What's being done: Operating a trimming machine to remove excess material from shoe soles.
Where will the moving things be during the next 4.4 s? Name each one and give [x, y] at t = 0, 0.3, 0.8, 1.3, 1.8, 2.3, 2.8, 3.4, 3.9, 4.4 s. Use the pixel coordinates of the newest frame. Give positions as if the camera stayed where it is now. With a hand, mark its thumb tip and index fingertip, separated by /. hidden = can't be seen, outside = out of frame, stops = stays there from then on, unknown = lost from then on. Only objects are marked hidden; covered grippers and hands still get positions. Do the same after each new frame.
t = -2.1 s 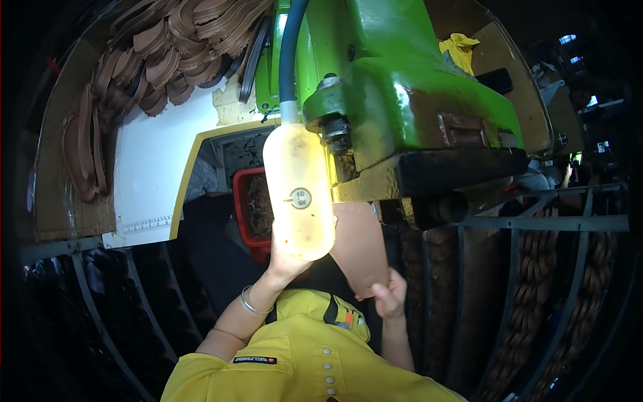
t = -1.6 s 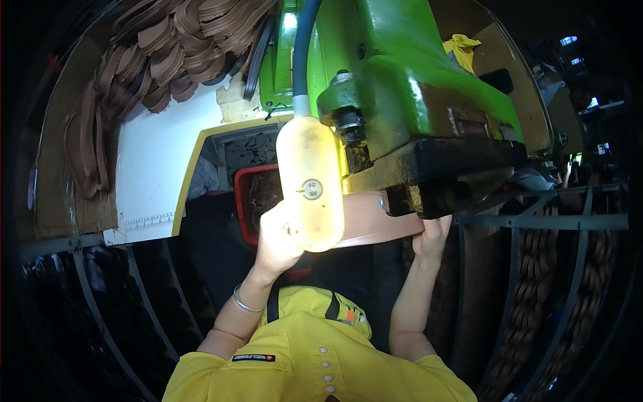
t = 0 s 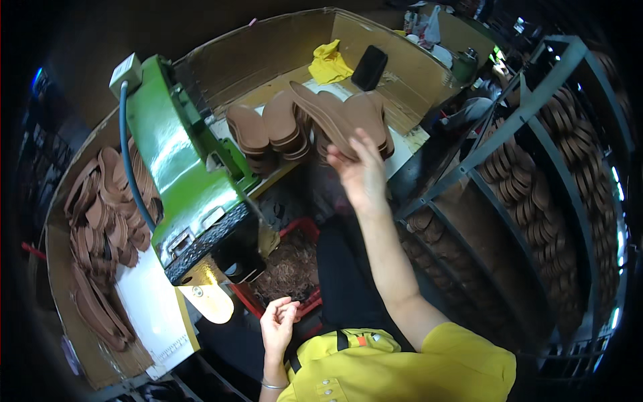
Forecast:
brown shoe sole: hidden hidden [103, 190] [86, 226] [292, 297] [310, 282] [268, 281] [287, 271] [256, 315] [295, 296]
left hand: [292, 309]/[288, 301] [284, 309]/[282, 302] [140, 227]/[130, 226] [101, 242]/[83, 249] [278, 283]/[268, 273] [282, 283]/[276, 271] [238, 297]/[234, 286] [255, 293]/[247, 283] [234, 336]/[235, 332] [286, 280]/[283, 270]
right hand: [360, 147]/[363, 134] [335, 118]/[339, 117] [336, 196]/[335, 175] [326, 249]/[323, 242] [313, 312]/[305, 296] [354, 276]/[357, 262] [326, 235]/[321, 211] [344, 213]/[337, 199] [288, 267]/[280, 256] [300, 291]/[297, 267]

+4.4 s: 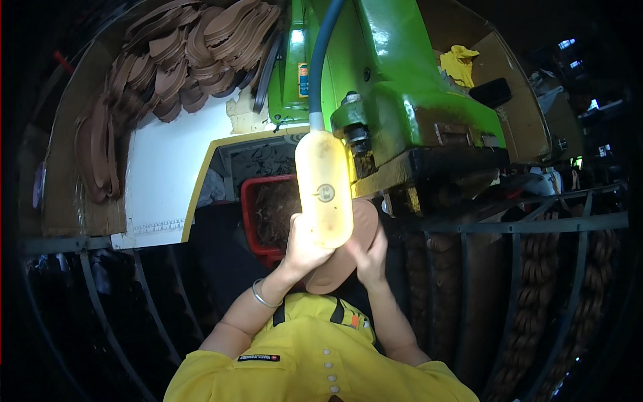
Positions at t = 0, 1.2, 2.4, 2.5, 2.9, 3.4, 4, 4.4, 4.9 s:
brown shoe sole: [344, 246] [363, 229] [300, 242] [306, 246] [343, 245] [476, 184] [413, 61] [400, 52] [400, 52]
dark gray shoe sole: [268, 70] [268, 70] [268, 70] [268, 70] [268, 70] [268, 70] [268, 70] [268, 70] [264, 127]
left hand: [341, 224]/[343, 213] [335, 227]/[332, 215] [254, 249]/[244, 245] [270, 264]/[260, 259] [340, 284]/[337, 268] [282, 158]/[278, 143] [228, 28]/[201, 30] [221, 46]/[194, 47] [267, 164]/[265, 148]
right hand: [345, 243]/[354, 219] [415, 229]/[419, 213] [341, 223]/[353, 197] [336, 220]/[346, 196] [341, 220]/[356, 206] [496, 203]/[500, 191] [413, 88]/[414, 90] [379, 142]/[380, 128] [336, 203]/[332, 197]

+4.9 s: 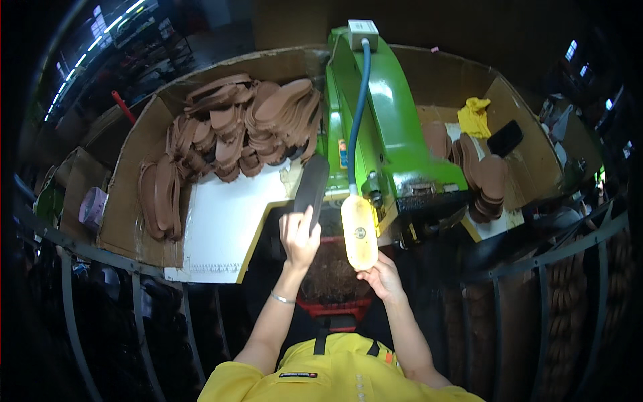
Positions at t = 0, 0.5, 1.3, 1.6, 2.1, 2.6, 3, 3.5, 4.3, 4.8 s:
brown shoe sole: [283, 102] [283, 102] [283, 102] [283, 102] [283, 102] [283, 102] [286, 105] [327, 280] [396, 280] [372, 272]
dark gray shoe sole: [310, 193] [333, 240] [343, 270] [334, 253] [312, 229] [209, 232] stops
dark gray shoe sole: hidden hidden hidden [277, 215] [301, 235] [213, 228] hidden hidden hidden hidden
left hand: [313, 223]/[311, 210] [334, 284]/[335, 275] [302, 181]/[299, 173] [287, 253]/[286, 246] [305, 275]/[299, 275] [211, 252]/[201, 246] [275, 131]/[247, 129] [293, 258]/[274, 239] [372, 268]/[372, 254] [336, 273]/[336, 261]
right hand: [371, 256]/[367, 252] [340, 273]/[335, 263] [350, 294]/[345, 280] [344, 279]/[338, 263] [318, 244]/[317, 239] [239, 265]/[246, 230] [286, 284]/[282, 269] [349, 303]/[363, 261] [417, 302]/[425, 284] [422, 269]/[426, 246]

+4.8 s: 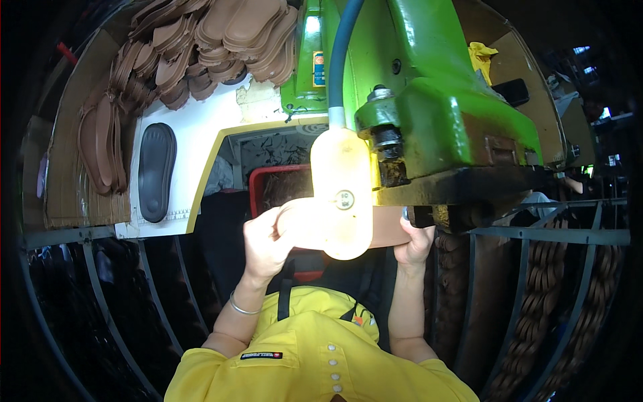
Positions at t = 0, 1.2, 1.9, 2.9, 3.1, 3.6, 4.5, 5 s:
brown shoe sole: [347, 223] [370, 250] [320, 213] [324, 214] [301, 223] [331, 244] [345, 246] [433, 70]
left hand: [302, 227]/[303, 208] [331, 229]/[334, 212] [271, 200]/[269, 183] [273, 196]/[271, 182] [244, 208]/[238, 202] [316, 276]/[301, 272] [327, 232]/[331, 210] [346, 221]/[347, 221]
right hand: [406, 223]/[414, 195] [402, 272]/[406, 260] [385, 200]/[382, 190] [390, 206]/[387, 189] [363, 213]/[361, 190] [344, 214]/[350, 200] [380, 228]/[381, 210] [455, 85]/[477, 87]

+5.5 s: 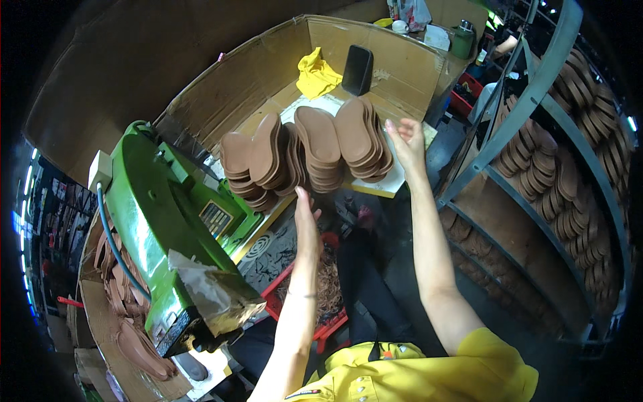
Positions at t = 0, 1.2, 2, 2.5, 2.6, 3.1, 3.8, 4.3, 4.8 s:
brown shoe sole: [318, 135] [362, 194] hidden hidden hidden hidden hidden hidden hidden
brown shoe sole: [236, 153] [236, 153] [236, 153] [236, 153] [236, 153] [243, 148] [369, 191] [491, 267] [517, 246]
brown shoe sole: [264, 147] [264, 147] [264, 147] [264, 147] [264, 147] [277, 138] [405, 206] [503, 299] [524, 262]
double stack of brown soles: [342, 146] [384, 207] [477, 221] hidden hidden hidden [492, 208] stops
double stack of brown soles: [260, 169] [260, 169] [260, 169] [260, 169] [260, 169] [272, 163] [394, 211] [494, 290] [516, 261]
left hand: [297, 191]/[306, 191] [344, 202]/[353, 201] [477, 186]/[476, 191] [437, 216]/[432, 213] [356, 218]/[355, 217] [237, 156]/[242, 157] [371, 244]/[371, 218] [482, 301]/[486, 266] [518, 242]/[515, 242]
right hand: [390, 122]/[405, 118] [427, 205]/[423, 202] [508, 220]/[503, 215] [514, 233]/[518, 235] [488, 230]/[494, 229] [296, 133]/[305, 138] [423, 229]/[426, 208] [497, 318]/[490, 309] [536, 266]/[530, 258]

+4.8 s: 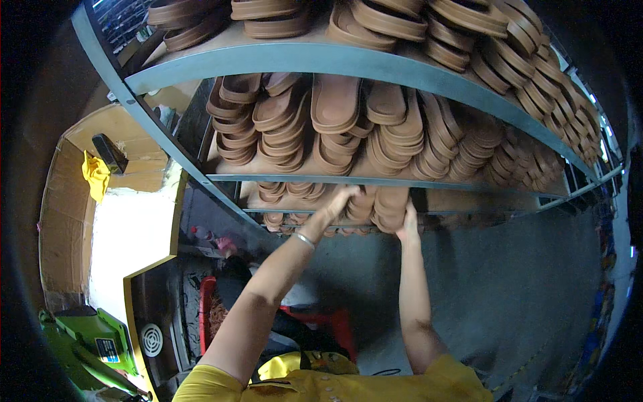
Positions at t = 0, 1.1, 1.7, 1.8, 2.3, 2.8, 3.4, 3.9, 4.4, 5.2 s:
dark gray shoe sole: hidden outside [193, 381] [196, 357] [112, 270] hidden hidden hidden hidden hidden
brown shoe sole: hidden hidden hidden hidden [96, 378] outside outside [158, 395] outside outside
left hand: [362, 192]/[365, 189] outside outside outside/[175, 396] [110, 382]/[113, 390] outside [175, 388]/[171, 380] [172, 393]/[168, 387] outside [170, 384]/[175, 383]
right hand: [411, 197]/[400, 191] [282, 246]/[284, 237] [212, 390]/[206, 381] [195, 365]/[188, 353] [117, 283]/[122, 264] [204, 388]/[192, 380] [237, 391]/[221, 371] [150, 335]/[141, 318] [170, 358]/[156, 345] [191, 389]/[178, 368]

